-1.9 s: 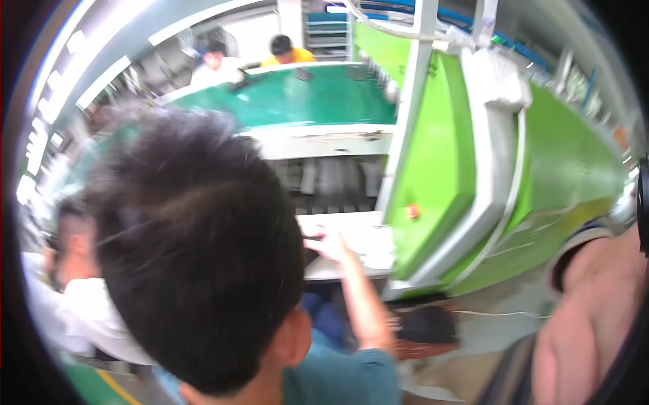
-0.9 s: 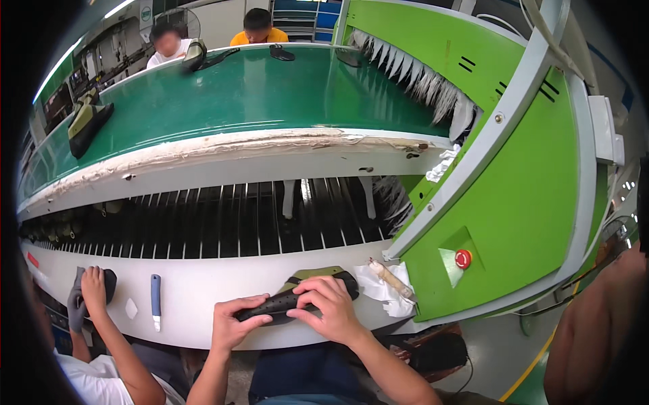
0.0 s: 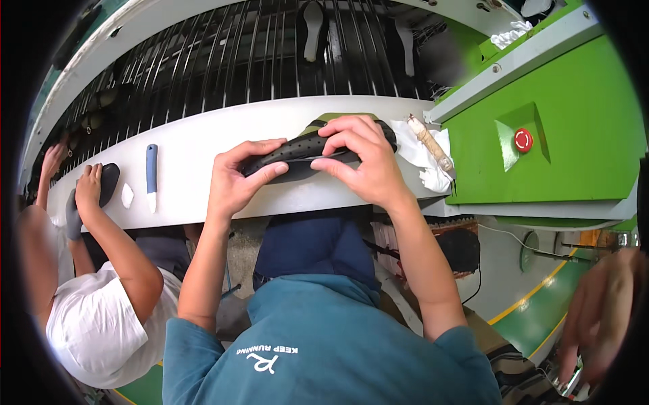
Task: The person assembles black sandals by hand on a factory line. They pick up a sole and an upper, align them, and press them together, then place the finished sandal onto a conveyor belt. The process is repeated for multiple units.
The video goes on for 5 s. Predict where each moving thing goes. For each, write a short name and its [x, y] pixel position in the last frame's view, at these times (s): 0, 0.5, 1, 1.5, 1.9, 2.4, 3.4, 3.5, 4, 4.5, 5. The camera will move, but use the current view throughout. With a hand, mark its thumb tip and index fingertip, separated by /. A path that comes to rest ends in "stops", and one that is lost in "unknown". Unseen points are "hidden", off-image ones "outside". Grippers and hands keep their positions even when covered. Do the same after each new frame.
black sandal with sole on green last: [314, 149] [314, 144] [314, 145] [319, 146] [317, 142] [318, 139] [330, 139] [331, 138] [344, 143] [343, 142] [342, 138]
left hand: [283, 166]/[277, 146] [287, 166]/[282, 141] [285, 161]/[279, 146] [288, 156]/[278, 147] [300, 151]/[299, 129] [308, 147]/[298, 132] [324, 145]/[321, 130] [324, 144]/[321, 129] [315, 151]/[312, 135] [323, 156]/[315, 134] [327, 151]/[312, 134]
right hand: [320, 164]/[332, 151] [313, 161]/[329, 150] [315, 156]/[328, 147] [309, 154]/[328, 146] [326, 158]/[346, 144] [322, 150]/[345, 140] [337, 151]/[355, 141] [337, 151]/[355, 140] [348, 163]/[360, 156] [350, 162]/[364, 157] [353, 159]/[371, 148]

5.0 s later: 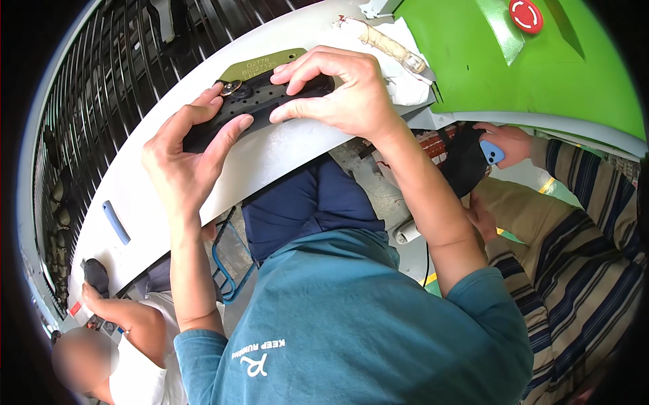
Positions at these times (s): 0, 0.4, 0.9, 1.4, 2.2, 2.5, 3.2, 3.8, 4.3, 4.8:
black sandal with sole on green last: [253, 96] [255, 95] [263, 98] [259, 80] [231, 132] [223, 144] [223, 146] [223, 139] [183, 173] [236, 161]
left hand: [243, 121]/[217, 111] [244, 115]/[216, 106] [250, 122]/[222, 110] [233, 104]/[209, 88] [231, 200]/[171, 145] [240, 203]/[189, 157] [230, 199]/[193, 161] [214, 186]/[183, 152] [250, 254]/[95, 158] [346, 264]/[206, 86]
right hand: [280, 113]/[295, 90] [280, 114]/[297, 89] [296, 115]/[302, 86] [297, 79]/[317, 21] [275, 145]/[246, 93] [255, 175]/[216, 114] [236, 181]/[205, 114] [239, 157]/[236, 93] [245, 149]/[177, 67] outside/[68, 145]

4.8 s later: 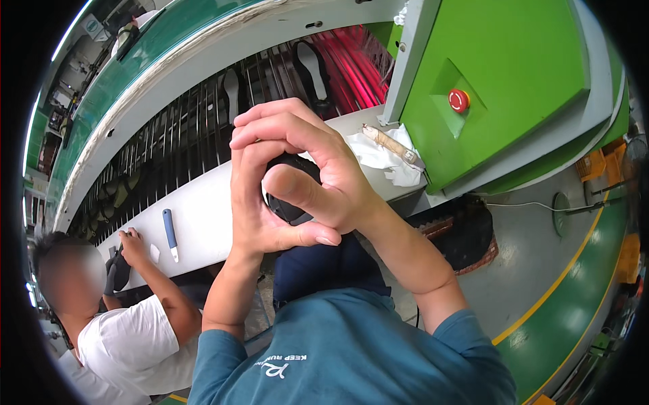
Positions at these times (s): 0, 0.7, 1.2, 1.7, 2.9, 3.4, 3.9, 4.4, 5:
black sandal with sole on green last: [292, 188] [272, 173] [208, 177] hidden [119, 68] stops
black dotted sandal upper on green last: [232, 94] [232, 94] [232, 94] [232, 94] [232, 94] [237, 116] [235, 115] [218, 130] [271, 162]
left hand: [339, 249]/[290, 146] [311, 200]/[268, 128] [206, 192]/[155, 144] unknown
right hand: [273, 201]/[245, 134] [338, 119]/[299, 116] [342, 169]/[338, 162] [332, 180]/[334, 171] outside outside outside [159, 2]/[140, 17] unknown

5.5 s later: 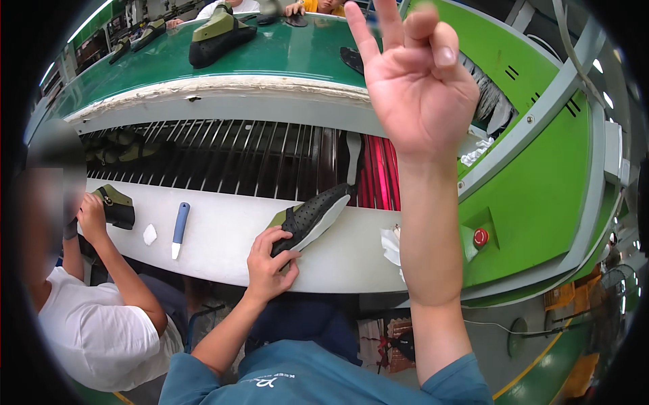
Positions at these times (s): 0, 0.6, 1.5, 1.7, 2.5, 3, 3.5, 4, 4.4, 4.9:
black dotted sandal upper on green last: [309, 219] [312, 220] [300, 225] [298, 223] [297, 227] [282, 240] [291, 227] [306, 224] stops
black sole: [417, 70] [417, 70] [418, 72] [419, 77] [392, 236] [381, 234] [308, 273] [299, 280] [300, 277] [303, 276]
left hand: [292, 262]/[297, 256] [292, 263]/[297, 256] [296, 263]/[297, 257] [295, 264]/[298, 255] [315, 196]/[301, 169] [304, 235]/[303, 204] [270, 230]/[298, 204] [297, 249]/[304, 205] [299, 242]/[307, 203] [294, 238]/[309, 203]
right hand: [434, 46]/[455, 78] [521, 61]/[531, 41] [426, 86]/[424, 80] [426, 91]/[431, 82] [379, 240]/[371, 234] [386, 242]/[356, 238] [315, 284]/[310, 276] [307, 284]/[301, 276] [311, 282]/[306, 281] [312, 281]/[309, 282]

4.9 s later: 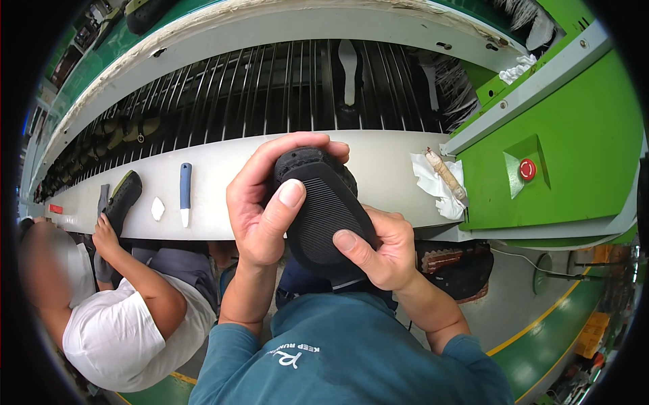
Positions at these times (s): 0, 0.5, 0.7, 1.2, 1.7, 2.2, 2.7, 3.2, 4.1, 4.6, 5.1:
black dotted sandal upper on green last: [310, 168] [313, 173] [311, 177] [313, 163] [327, 167] [339, 162] [284, 192] [276, 215] [302, 212] [302, 205] [279, 194]
black sole: [327, 221] [331, 225] [332, 226] [344, 192] [344, 159] [344, 157] [289, 215] [274, 243] [306, 239] [308, 227] [287, 209]
left hand: [302, 188]/[319, 135] [311, 190]/[322, 143] [324, 193]/[325, 151] [283, 132]/[336, 106] [280, 95]/[334, 99] [304, 107]/[333, 99] [245, 208]/[265, 159] [231, 244]/[239, 204] [290, 236]/[298, 195] [324, 237]/[310, 173] [199, 194]/[220, 171]
right hand: [335, 235]/[331, 233] [336, 237]/[334, 234] [335, 239]/[334, 235] [324, 182]/[338, 166] [324, 121]/[345, 138] [323, 131]/[345, 137] [300, 209]/[316, 201] [276, 240]/[300, 229] [321, 232]/[343, 235] [323, 220]/[342, 226] [349, 233]/[341, 205]

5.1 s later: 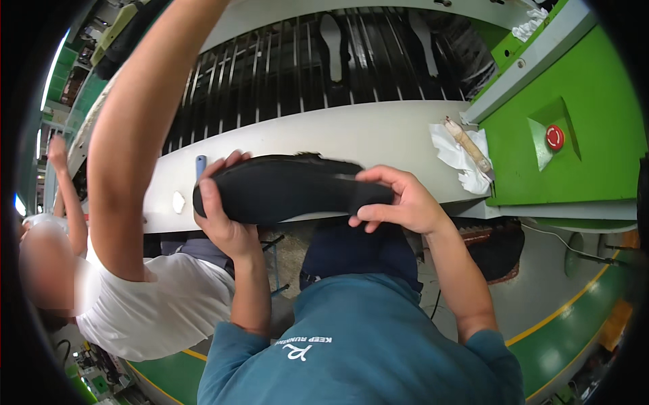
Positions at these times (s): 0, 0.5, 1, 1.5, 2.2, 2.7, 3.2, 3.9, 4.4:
black dotted sandal upper on green last: [284, 177] [316, 145] [321, 131] [310, 115] [299, 117] [294, 114] [295, 113] [303, 143] [279, 164]
black sole: [292, 191] [375, 145] [395, 181] [360, 158] [332, 142] [327, 137] [328, 135] [335, 168] [310, 184]
left hand: [202, 185]/[223, 161] [301, 126]/[281, 112] [366, 133]/[312, 70] [345, 113]/[311, 70] [223, 110]/[294, 75] [230, 99]/[292, 73] [231, 97]/[291, 74] [315, 161]/[282, 99] [289, 209]/[257, 135]
right hand: [360, 213]/[352, 184] [338, 154]/[372, 120] [362, 178]/[397, 161] [318, 177]/[366, 125] [314, 162]/[343, 113] [316, 157]/[342, 112] [317, 157]/[343, 111] [326, 191]/[345, 142] [306, 188]/[310, 162]

